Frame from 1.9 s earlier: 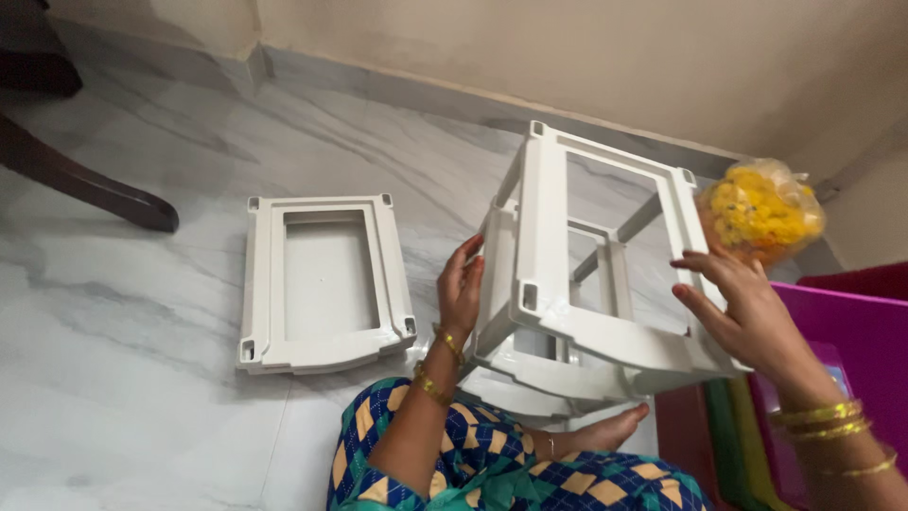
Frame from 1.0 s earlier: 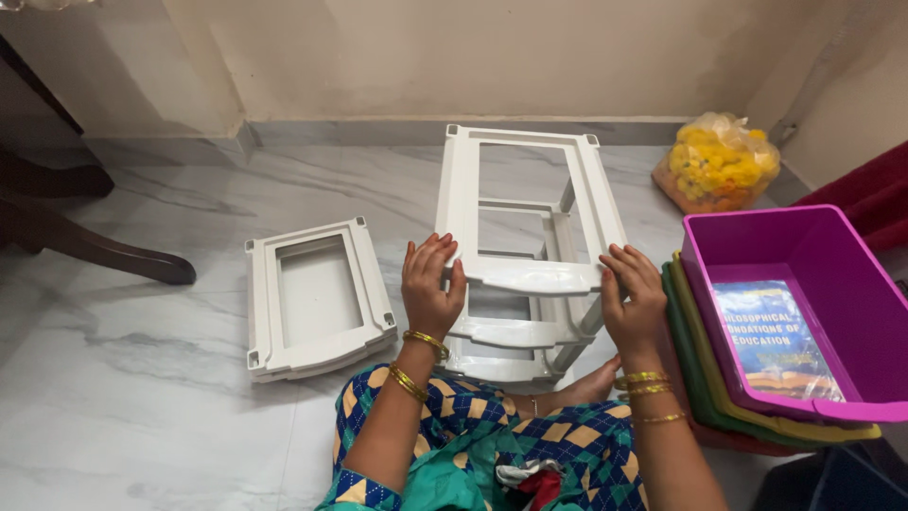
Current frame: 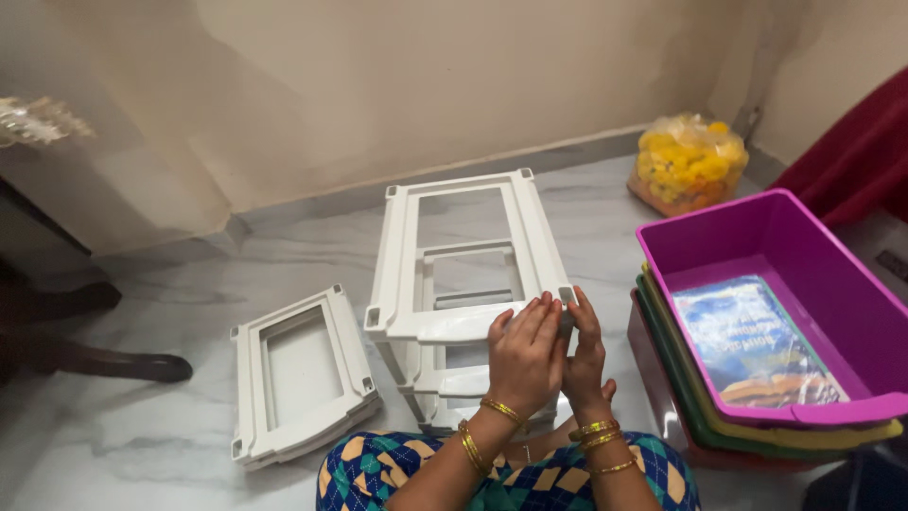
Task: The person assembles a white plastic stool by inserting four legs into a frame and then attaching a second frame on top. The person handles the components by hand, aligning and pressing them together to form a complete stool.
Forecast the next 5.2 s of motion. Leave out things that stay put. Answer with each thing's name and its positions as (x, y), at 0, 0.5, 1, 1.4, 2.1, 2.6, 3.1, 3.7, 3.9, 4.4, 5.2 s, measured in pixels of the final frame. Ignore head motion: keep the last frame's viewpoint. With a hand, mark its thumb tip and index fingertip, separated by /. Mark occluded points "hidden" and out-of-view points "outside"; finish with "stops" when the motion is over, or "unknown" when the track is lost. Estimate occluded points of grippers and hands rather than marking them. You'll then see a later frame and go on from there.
magenta plastic bin with a book: (766, 312) (766, 312) (766, 312) (766, 312) (766, 312) (766, 312) (766, 312) (766, 312) (766, 312) (774, 296) outside
left hand: (563, 335)/(558, 299) (556, 347)/(558, 309) (487, 399)/(484, 369) (414, 379)/(385, 362) (400, 372)/(392, 355) stops
right hand: (552, 327)/(573, 304) (549, 332)/(577, 311) (546, 369)/(563, 339) (545, 367)/(551, 343) (554, 355)/(562, 339) (555, 357)/(564, 343) (560, 362)/(572, 340) (749, 433)/(818, 429) (736, 428)/(838, 422) (831, 388)/(832, 378) outside

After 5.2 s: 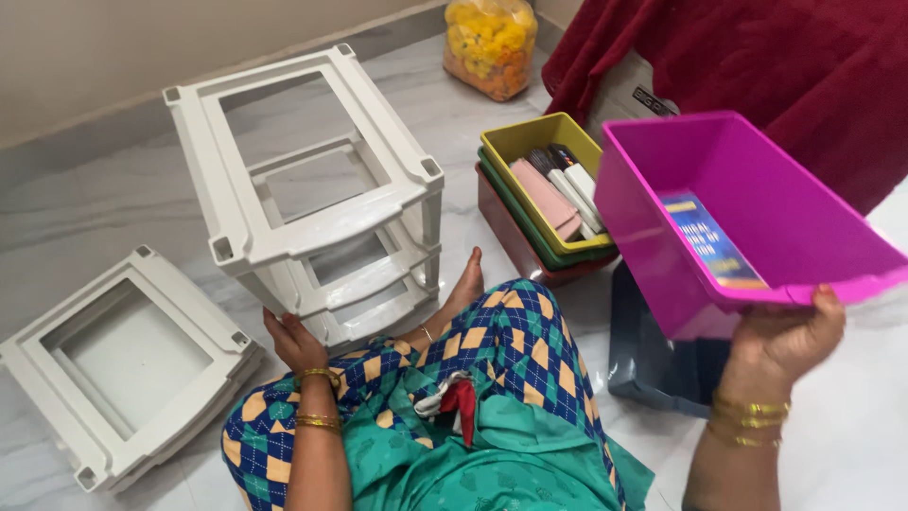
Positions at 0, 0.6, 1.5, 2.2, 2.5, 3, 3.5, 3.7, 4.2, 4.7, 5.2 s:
magenta plastic bin with a book: (724, 220) (756, 325) (717, 318) (717, 318) (717, 318) (717, 318) (717, 318) (717, 318) (717, 318) (717, 318) hidden
white plastic leg: (585, 187) (585, 187) (585, 187) (585, 187) (582, 182) (583, 195) (468, 278) (416, 304) (251, 271) (121, 179) (113, 176)
left hand: (287, 315)/(266, 305) (282, 315)/(261, 306) (287, 310)/(269, 300) (290, 314)/(272, 302) (290, 314)/(271, 304) (292, 315)/(274, 304) (356, 327)/(315, 313) (413, 322)/(386, 294) (302, 269)/(269, 231) (171, 189)/(131, 151) (181, 202)/(148, 168)
right hand: (823, 289)/(823, 263) (803, 384)/(806, 360) (589, 373)/(609, 341) (588, 232)/(598, 183) (580, 235)/(597, 183) (591, 214)/(606, 195) (483, 298)/(486, 271) (442, 320)/(439, 288) (321, 294)/(302, 239) (191, 223)/(167, 172) (184, 228)/(163, 180)

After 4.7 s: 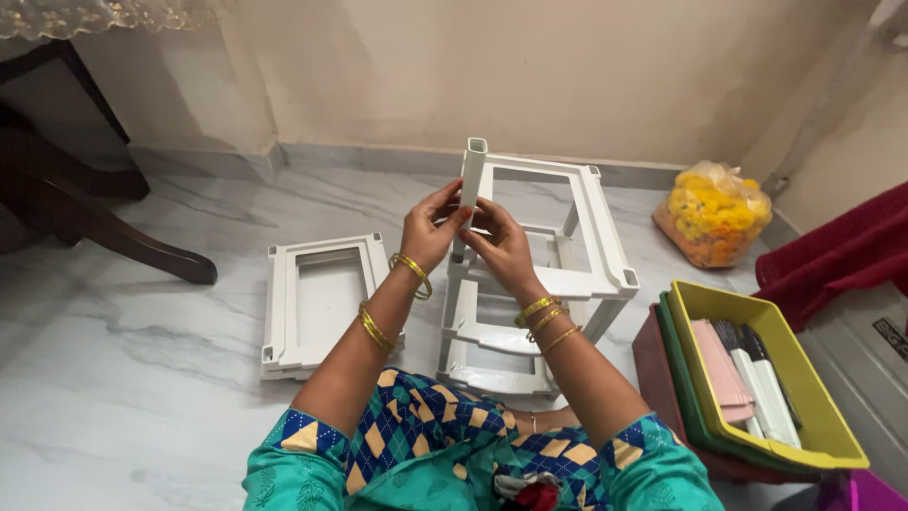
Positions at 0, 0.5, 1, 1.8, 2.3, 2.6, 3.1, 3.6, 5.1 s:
white plastic leg: (470, 192) (465, 188) (466, 193) (472, 196) (470, 198) (471, 199) (472, 203) (469, 204) (467, 220)
left hand: (470, 209)/(462, 177) (464, 218)/(458, 190) (465, 224)/(460, 196) (468, 231)/(465, 202) (469, 233)/(465, 206) (468, 235)/(466, 210) (469, 238)/(466, 210) (469, 239)/(465, 210) (461, 244)/(455, 222)
right hand: (464, 234)/(471, 197) (459, 235)/(465, 201) (458, 240)/(466, 206) (459, 248)/(470, 214) (460, 250)/(472, 217) (460, 252)/(472, 216) (461, 254)/(474, 219) (460, 257)/(474, 220) (596, 270)/(610, 248)

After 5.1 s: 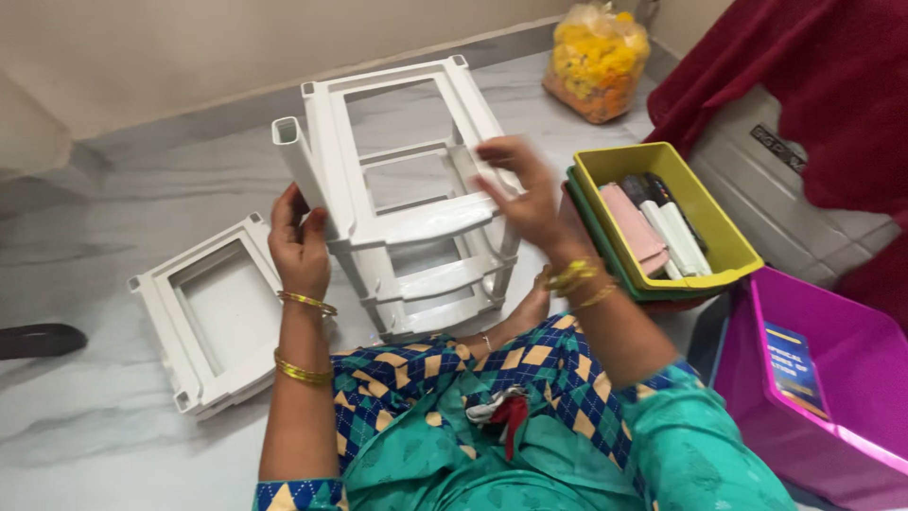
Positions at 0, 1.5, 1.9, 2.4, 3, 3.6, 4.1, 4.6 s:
white plastic leg: (685, 237) (569, 313) (549, 330) (551, 212) (532, 106) (531, 111) (528, 101) (534, 116)
left hand: (320, 207)/(303, 183) (555, 363)/(540, 325) (556, 380)/(541, 325) (540, 262)/(530, 214) (534, 148)/(516, 118) (525, 156)/(516, 127) (522, 150)/(513, 124) (526, 160)/(517, 134)
right hand: (478, 182)/(484, 152) (579, 325)/(578, 305) (565, 338)/(556, 324) (551, 247)/(548, 209) (535, 135)/(529, 100) (523, 147)/(523, 116) (522, 140)/(523, 117) (523, 158)/(526, 135)

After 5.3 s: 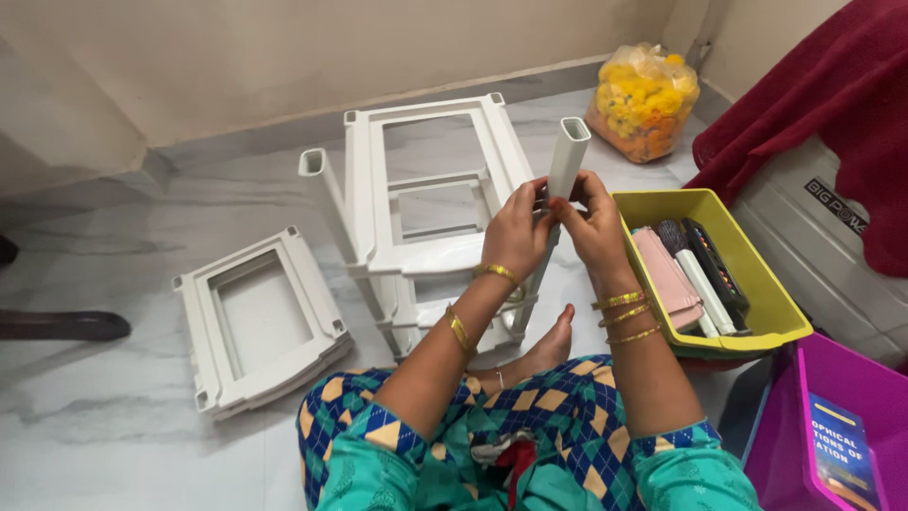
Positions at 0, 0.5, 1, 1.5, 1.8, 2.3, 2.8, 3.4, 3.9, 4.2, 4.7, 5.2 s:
white plastic leg: (705, 291) (705, 291) (702, 275) (702, 268) (617, 304) (710, 262) (707, 260) (711, 246) (598, 280) (553, 195) outside (524, 25)
left hand: (552, 211)/(546, 181) (545, 268)/(539, 222) (539, 279)/(537, 261) (540, 282)/(537, 268) (578, 325)/(575, 303) (702, 303)/(694, 270) (708, 271)/(688, 264) (712, 280)/(697, 247) (596, 325)/(588, 282) (559, 250)/(547, 195) outside (529, 55)/(513, 38)
right hand: (550, 199)/(556, 181) (643, 251)/(650, 235) (718, 301)/(719, 283) (694, 295)/(714, 268) (614, 340)/(629, 305) (706, 297)/(723, 277) (723, 282)/(738, 267) (714, 294)/(735, 272) (586, 332)/(598, 304) (549, 270)/(564, 230) outside (517, 68)/(518, 36)

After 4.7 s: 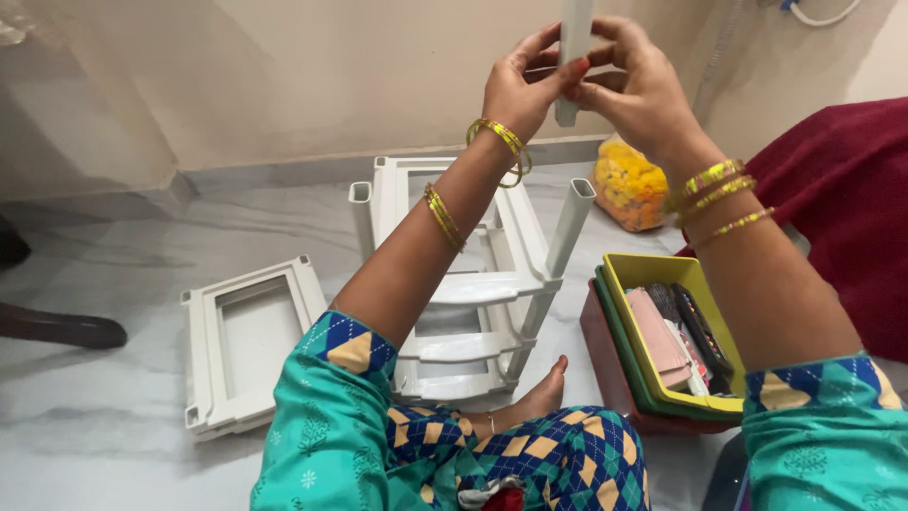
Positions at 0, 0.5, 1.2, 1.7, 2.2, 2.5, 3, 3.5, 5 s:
white plastic leg: (573, 54) (550, 109) (519, 122) (519, 125) (519, 124) (517, 128) (515, 129) (512, 127) (513, 119)
left hand: (581, 68)/(565, 28) (551, 132)/(538, 117) (522, 136)/(509, 126) (523, 139)/(510, 129) (521, 144)/(509, 132) (521, 147)/(508, 134) (517, 150)/(504, 137) (507, 149)/(500, 139) (693, 346)/(704, 373)
right hand: (572, 88)/(585, 29) (541, 141)/(544, 117) (515, 152)/(518, 131) (517, 154)/(521, 132) (518, 158)/(521, 134) (516, 162)/(518, 140) (516, 163)/(517, 142) (563, 216)/(566, 194) (720, 386)/(721, 372)

